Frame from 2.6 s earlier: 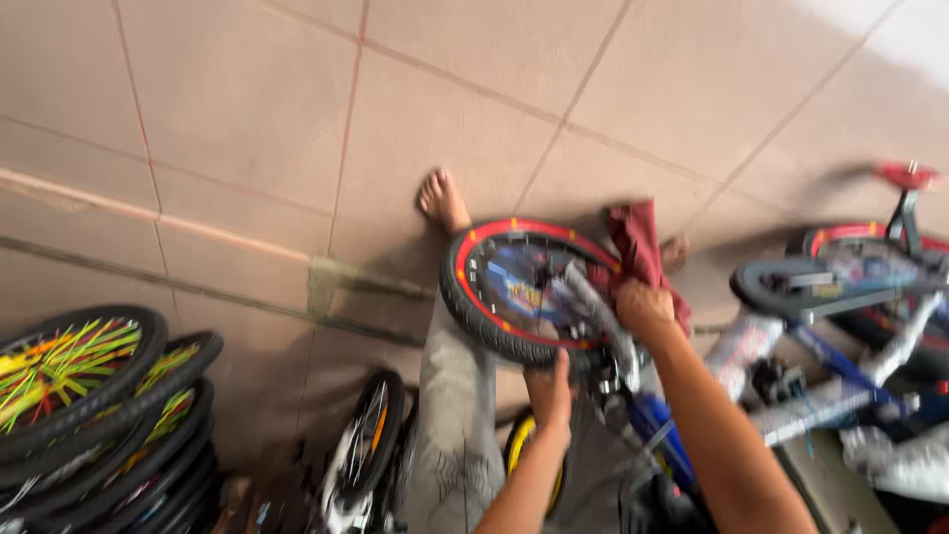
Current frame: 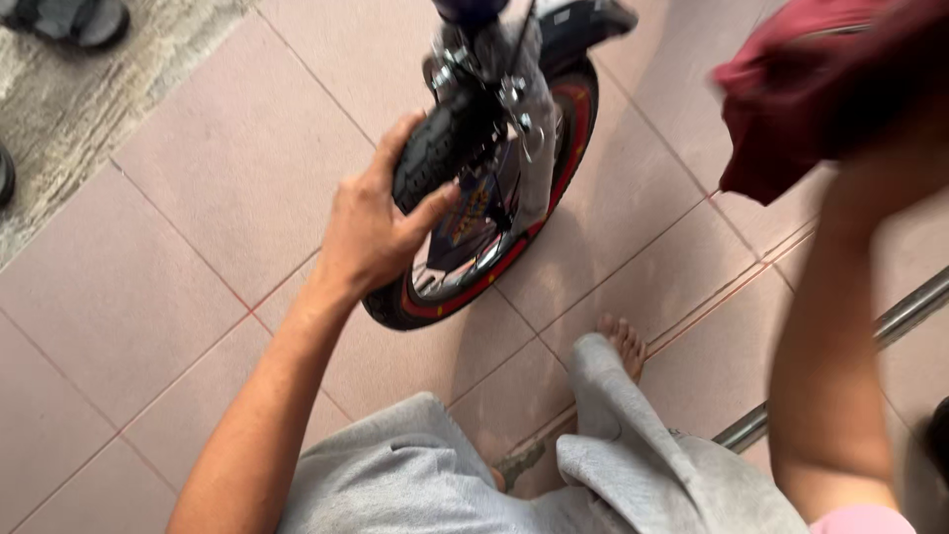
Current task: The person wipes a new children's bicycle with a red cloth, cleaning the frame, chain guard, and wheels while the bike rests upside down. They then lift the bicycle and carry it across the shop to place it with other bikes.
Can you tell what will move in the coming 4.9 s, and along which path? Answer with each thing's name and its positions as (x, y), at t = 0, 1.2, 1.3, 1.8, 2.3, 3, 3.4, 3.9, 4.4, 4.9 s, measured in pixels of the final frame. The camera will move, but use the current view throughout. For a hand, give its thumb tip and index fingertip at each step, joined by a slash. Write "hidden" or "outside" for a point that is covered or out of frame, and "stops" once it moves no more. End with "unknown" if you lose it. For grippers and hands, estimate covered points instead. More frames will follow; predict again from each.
blue children's bicycle with red rims: (497, 126) (534, 143) (541, 131) (639, 126) (603, 148) (586, 157) (600, 162) (576, 151) (579, 142) (577, 161)
red cloth: hidden (526, 302) (562, 265) (569, 266) (575, 267) (536, 311) (602, 244) (489, 348) (543, 262) (546, 305)
left hand: (456, 192)/(415, 111) (492, 213)/(449, 125) (497, 209)/(451, 117) (623, 223)/(569, 119) (464, 252)/(490, 272) (409, 329)/(421, 320) (461, 353)/(448, 292) (456, 337)/(436, 297) (487, 309)/(439, 232) (456, 335)/(432, 278)

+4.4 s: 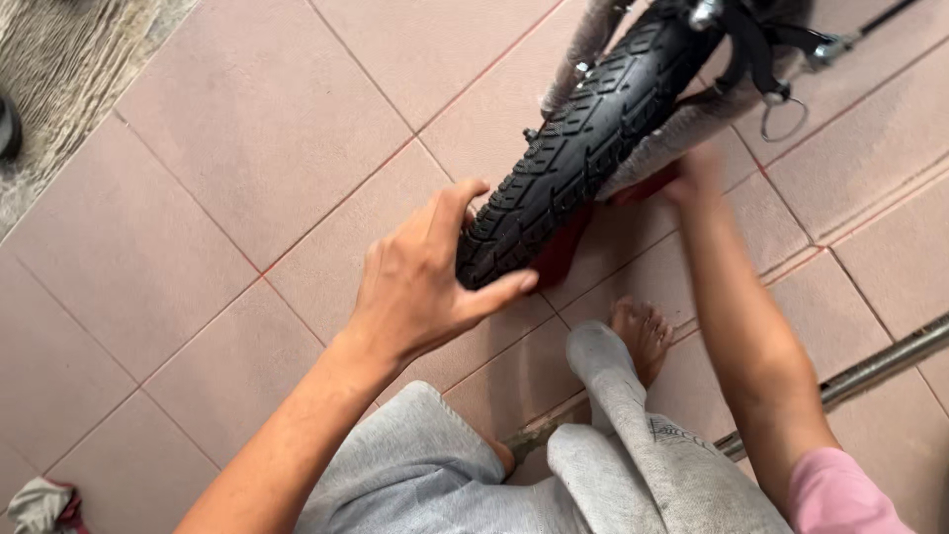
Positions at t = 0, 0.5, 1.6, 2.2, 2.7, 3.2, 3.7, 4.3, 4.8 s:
blue children's bicycle with red rims: (630, 96) (625, 119) (652, 86) (635, 88) (623, 86) (640, 55) (683, 43) (660, 53) (650, 75)
red cloth: (578, 230) (578, 276) hidden (632, 209) (581, 244) (569, 341) (593, 291) (625, 226) (608, 255)
left hand: (525, 284)/(475, 196) (486, 306)/(463, 245) (534, 263)/(484, 166) (484, 308)/(441, 203) (490, 286)/(460, 230) (577, 179)/(537, 65) (666, 152)/(623, 26) (623, 160)/(575, 43) (628, 150)/(585, 33)
right hand: (654, 133)/(647, 112) (527, 263)/(525, 249) (585, 165)/(595, 139) (670, 153)/(661, 140) (542, 253)/(543, 231) (598, 308)/(586, 280) (596, 146)/(598, 115) (651, 143)/(640, 123) (519, 241)/(521, 209)

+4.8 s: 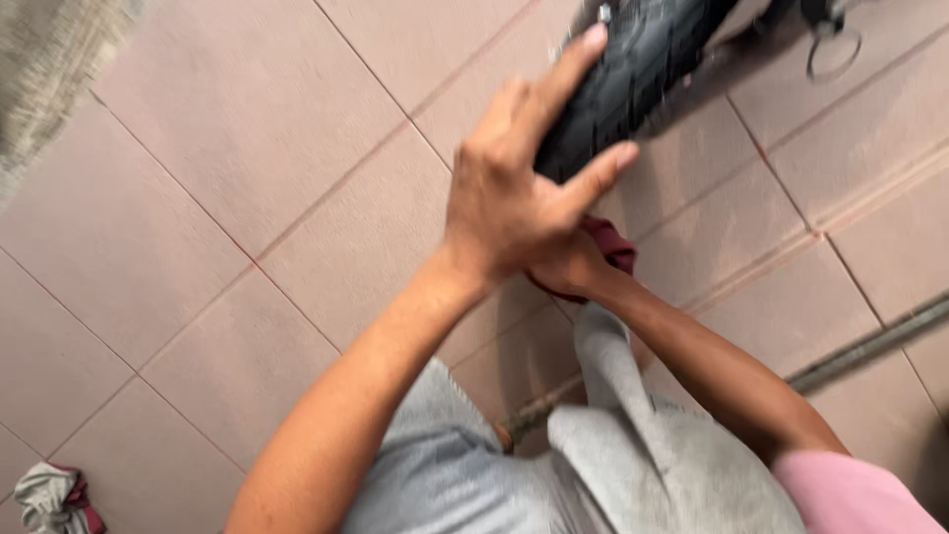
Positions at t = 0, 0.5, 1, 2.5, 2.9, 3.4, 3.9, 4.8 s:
blue children's bicycle with red rims: (652, 67) (595, 61) (625, 45) (671, 30) outside outside outside (334, 197)
red cloth: (605, 249) (492, 333) (770, 69) (523, 328) (653, 270) outside stops
left hand: (630, 161)/(589, 41) (531, 154)/(492, 47) (541, 103)/outside (579, 124)/(514, 29) (501, 205)/(449, 123) (353, 439)/(342, 411) outside outside/(5, 504)
right hand: (516, 237)/(518, 203) (521, 327)/(497, 302) (728, 80)/(761, 41) (543, 333)/(518, 312) (746, 289)/(746, 244) outside unknown

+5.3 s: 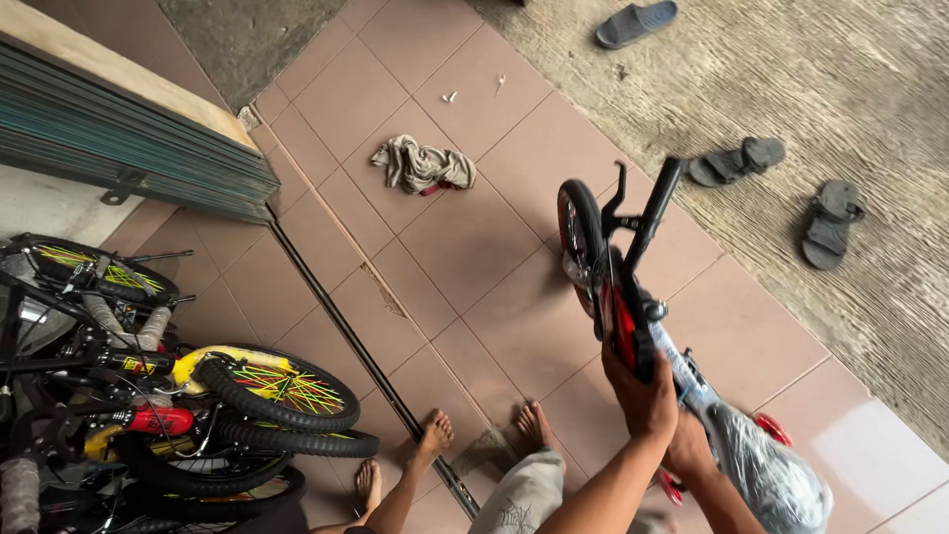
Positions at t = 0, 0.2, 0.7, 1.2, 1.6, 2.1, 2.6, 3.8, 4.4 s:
blue children's bicycle with red rims: (675, 363) (651, 304) (544, 180) (444, 75) outside outside outside outside outside
left hand: (663, 354)/(607, 330) (642, 287)/(588, 279) (512, 134)/(479, 144) outside/(351, 1) outside outside outside outside outside
right hand: (637, 426)/(645, 407) (630, 362)/(640, 329) (541, 219)/(545, 187) (430, 85)/(436, 66) outside outside outside outside outside

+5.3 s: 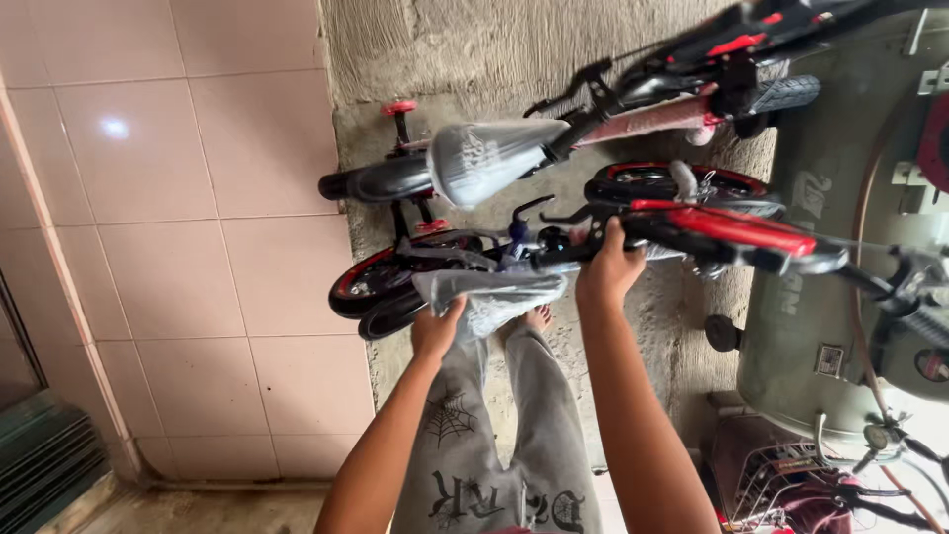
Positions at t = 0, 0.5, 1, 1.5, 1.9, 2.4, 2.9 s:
blue children's bicycle with red rims: (556, 255) (570, 224) (597, 222) (572, 251) (578, 244) (613, 291) (606, 353)
left hand: (477, 278)/(445, 301) (476, 241)/(447, 270) (467, 253)/(447, 264) (461, 277)/(443, 283) (482, 262)/(455, 264) (475, 340)/(455, 307) (500, 514)/(493, 477)
right hand: (618, 207)/(624, 205) (617, 185)/(611, 179) (852, 256)/(860, 187) (860, 274)/(834, 222) (859, 260)/(881, 185) outside outside

